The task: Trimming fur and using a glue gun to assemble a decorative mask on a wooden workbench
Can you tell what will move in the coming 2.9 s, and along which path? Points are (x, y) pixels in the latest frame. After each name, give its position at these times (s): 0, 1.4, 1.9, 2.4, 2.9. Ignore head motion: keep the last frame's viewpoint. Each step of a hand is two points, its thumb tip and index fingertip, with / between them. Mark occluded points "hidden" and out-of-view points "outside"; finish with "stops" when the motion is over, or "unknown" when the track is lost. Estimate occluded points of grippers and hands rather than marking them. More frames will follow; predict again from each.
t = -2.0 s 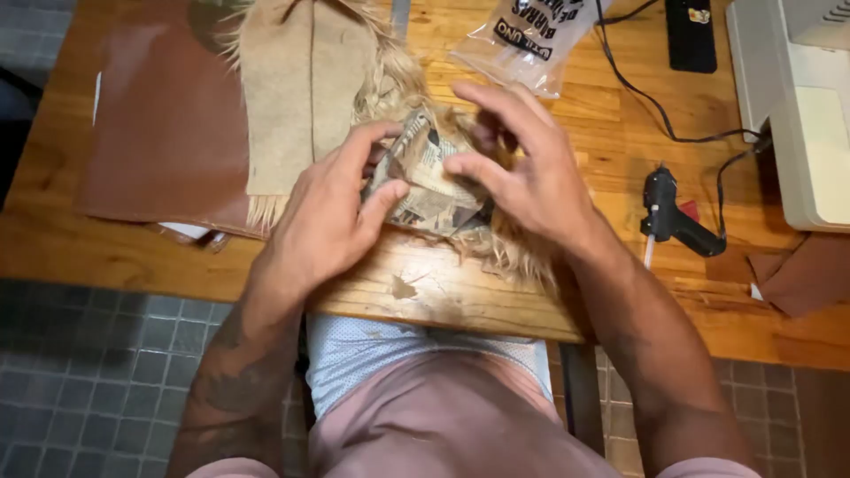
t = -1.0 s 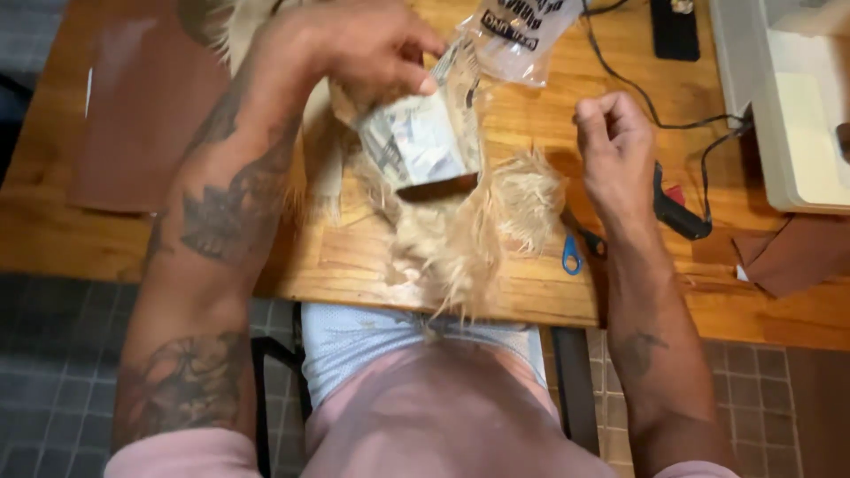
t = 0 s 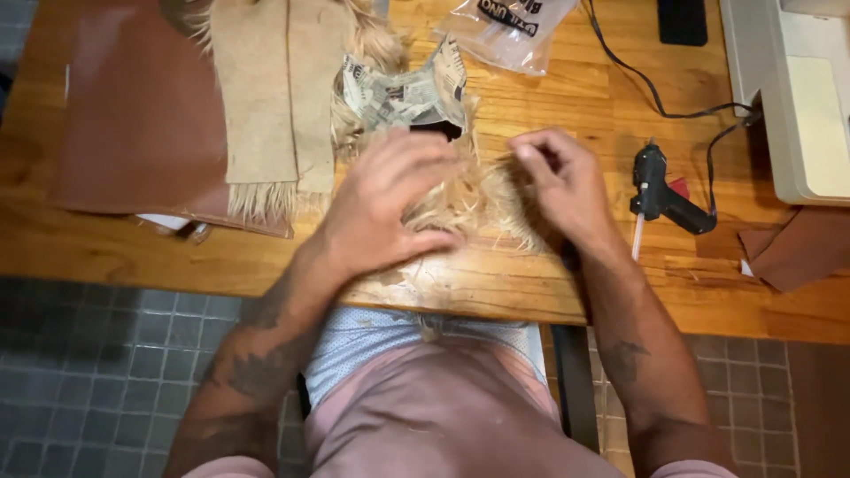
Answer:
newspaper mask with blond fur trim: (414, 122) (362, 159) (310, 199) stops
small blond fur patch: (513, 202) (553, 177) (452, 261) stops
left hand: (469, 248)/(463, 168) (443, 287)/(442, 268) (474, 301)/(444, 229) (436, 294)/(429, 290) (244, 281)/(192, 283)
right hand: (518, 148)/(510, 147) (573, 176)/(586, 109) (495, 235)/(562, 185) (478, 258)/(468, 253) (487, 247)/(487, 231)

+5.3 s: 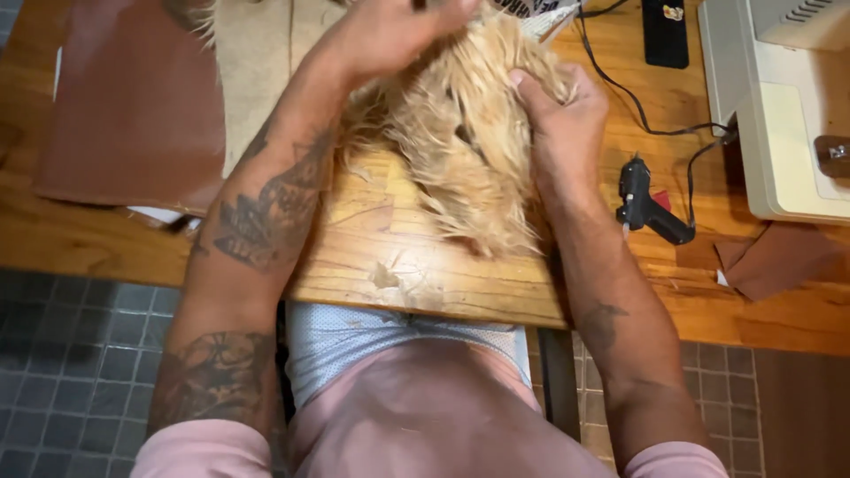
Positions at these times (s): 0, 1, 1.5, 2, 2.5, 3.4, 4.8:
newspaper mask with blond fur trim: (458, 146) (469, 136) (476, 99) (486, 119) (479, 132) (483, 133) (468, 155)
small blond fur patch: (502, 69) (513, 61) (526, 54) (517, 52) (505, 52) (503, 52) (481, 73)
left hand: (469, 16)/outside (442, 39)/(448, 18) (484, 112)/(460, 13) (473, 105)/(464, 32) (469, 68)/(458, 61) (457, 61)/(431, 63) (430, 79)/(458, 53)
right hand: (517, 78)/(533, 68) (515, 84)/(537, 31) (524, 77)/(540, 27) (522, 58)/(537, 38) (518, 50)/(526, 25) (514, 62)/(532, 39) (529, 62)/(531, 78)

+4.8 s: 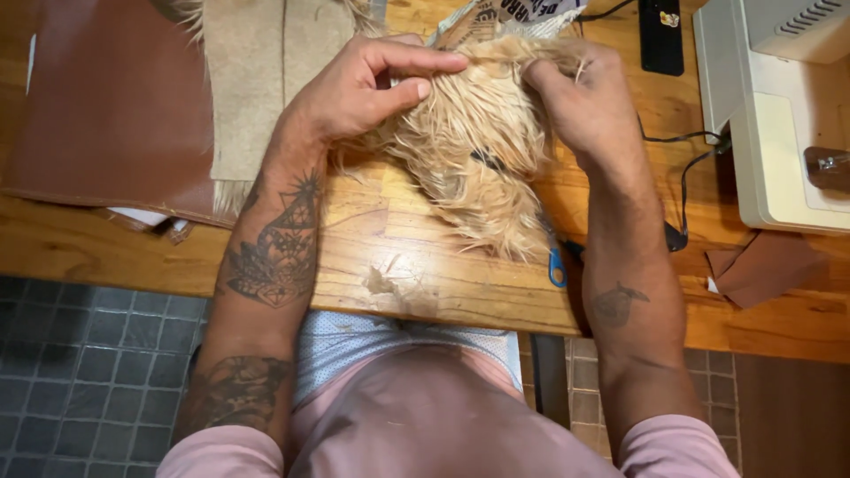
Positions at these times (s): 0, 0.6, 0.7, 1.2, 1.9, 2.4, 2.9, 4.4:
newspaper mask with blond fur trim: (471, 166) (461, 139) (462, 138) (461, 138) (442, 138) (442, 151) (446, 156) (450, 161)
small blond fur patch: (485, 82) (489, 54) (485, 43) (468, 63) (469, 62) (471, 70) (479, 73) (458, 82)
left hand: (433, 88)/(462, 62) (408, 71)/(439, 33) (407, 70)/(438, 34) (405, 64)/(426, 31) (404, 69)/(421, 49) (409, 75)/(424, 41) (452, 99)/(439, 25) (435, 102)/(437, 33)
right hand: (532, 71)/(535, 88) (513, 78)/(512, 39) (528, 59)/(522, 27) (504, 106)/(520, 47) (460, 134)/(465, 107) (464, 157)/(462, 123) (468, 163)/(456, 138) (492, 53)/(517, 33)

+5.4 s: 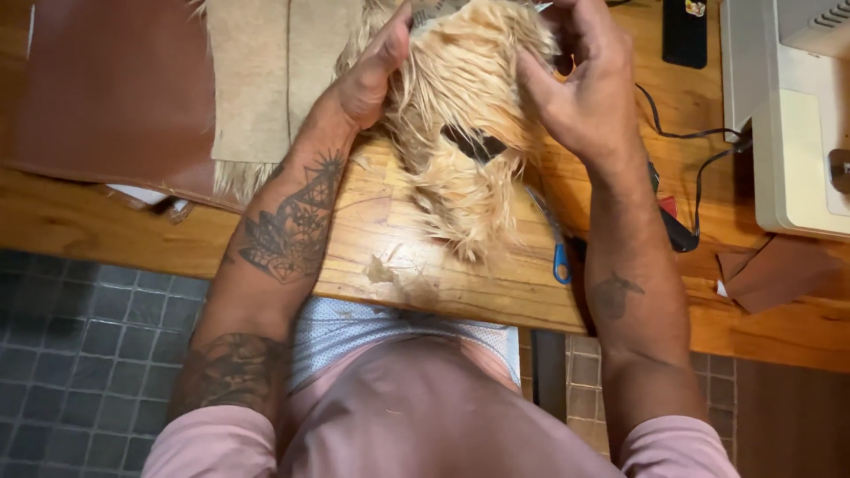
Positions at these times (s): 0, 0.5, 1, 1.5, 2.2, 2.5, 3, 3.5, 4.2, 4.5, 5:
newspaper mask with blond fur trim: (462, 146) (469, 149) (452, 121) (435, 144) (432, 155) (436, 157) (453, 153) (470, 160) (477, 164) stops
small blond fur patch: (467, 66) (473, 68) (462, 53) (448, 62) (445, 73) (454, 76) (464, 72) (485, 84) (490, 80) stops
left hand: (404, 43)/outside (436, 73)/(452, 13) (409, 53)/(436, 25) (382, 62)/(430, 21) (380, 72)/(408, 14) (387, 78)/(417, 18) (411, 83)/(437, 25) (438, 109)/(443, 15) (429, 112)/(476, 33) (445, 120)/(471, 40) (435, 111)/(476, 9)
right hand: (519, 50)/(533, 22) (507, 53)/(521, 20) (537, 59)/(544, 58) (499, 117)/(517, 110) (542, 54)/(538, 52) (496, 76)/(523, 81) (513, 67)/(535, 40) (527, 61)/(554, 14) (504, 56)/(534, 22) (539, 61)/(558, 48) (533, 66)/(551, 31)

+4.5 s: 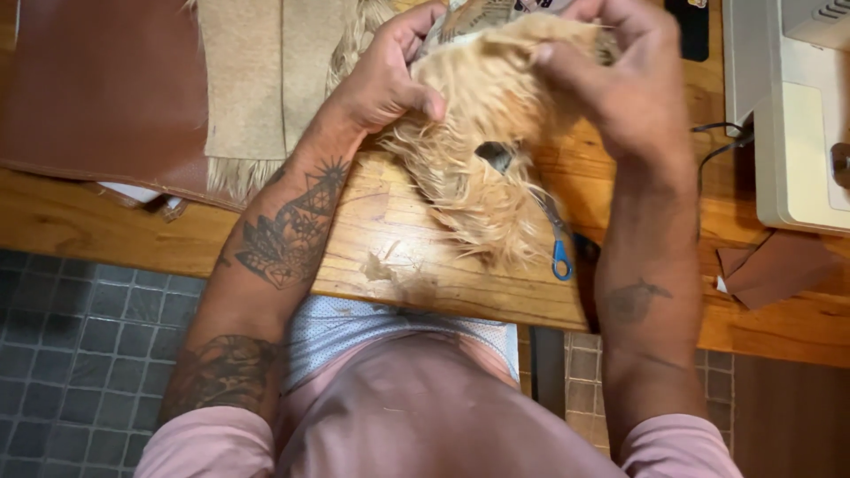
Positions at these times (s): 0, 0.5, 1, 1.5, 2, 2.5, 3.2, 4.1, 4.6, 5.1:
newspaper mask with blond fur trim: (471, 159) (476, 157) (473, 156) (453, 152) (456, 144) (442, 140) stops
small blond fur patch: (491, 73) (492, 70) (490, 70) (485, 71) (471, 61) (455, 52) (460, 63) (457, 62) (446, 53) (451, 62)
left hand: (441, 116)/(468, 32) (431, 106)/outside (455, 47)/(477, 20) (414, 39)/(431, 6) (406, 38)/(421, 13) (399, 35)/(411, 22) (387, 36)/(414, 19) (385, 45)/(411, 21) (387, 39)/(415, 21) (379, 21)/(427, 14)
right hand: (539, 54)/(558, 40) (532, 59)/(551, 23) (521, 53)/(545, 18) (509, 97)/(502, 33) (545, 67)/(586, 26) (460, 123)/(469, 83) (587, 133)/(536, 134) (508, 49)/(524, 57) (454, 120)/(465, 91) (481, 117)/(477, 108)

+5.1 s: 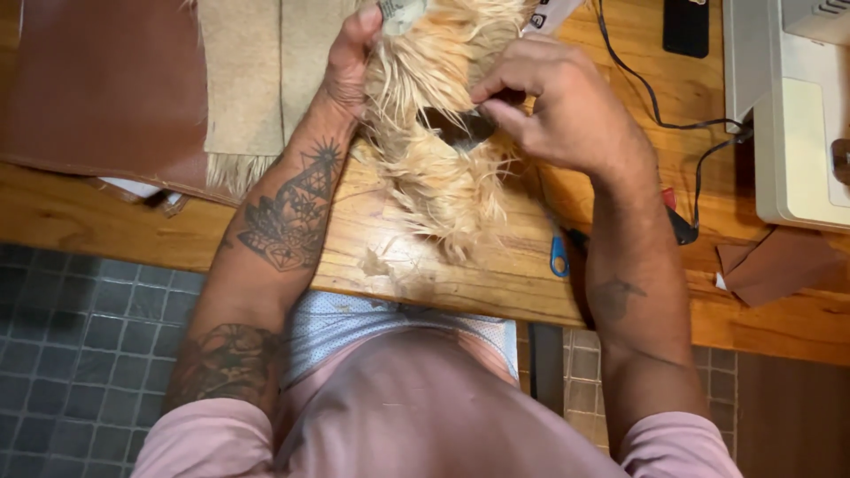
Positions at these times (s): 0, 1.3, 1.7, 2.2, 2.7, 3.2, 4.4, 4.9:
newspaper mask with blond fur trim: (438, 133) (434, 144) (427, 139) (424, 132) (436, 134) (460, 155) (449, 175) (431, 166)
small blond fur patch: (449, 56) (466, 101) (470, 90) (496, 91) (544, 90) (464, 78) (470, 100) (469, 85)
left hand: (377, 15)/(426, 9) (384, 61)/(422, 1) (377, 53)/outside (380, 47)/(421, 11) (391, 38)/(426, 16) outside/(470, 20) (428, 53)/(455, 38) (431, 36)/(411, 31)
right hand: (479, 110)/(475, 102) (494, 84)/(514, 71) (486, 75)/(507, 99) (517, 85)/(527, 71) (587, 87)/(581, 81) (487, 53)/(496, 37) (503, 49)/(520, 36) (508, 61)/(528, 42)

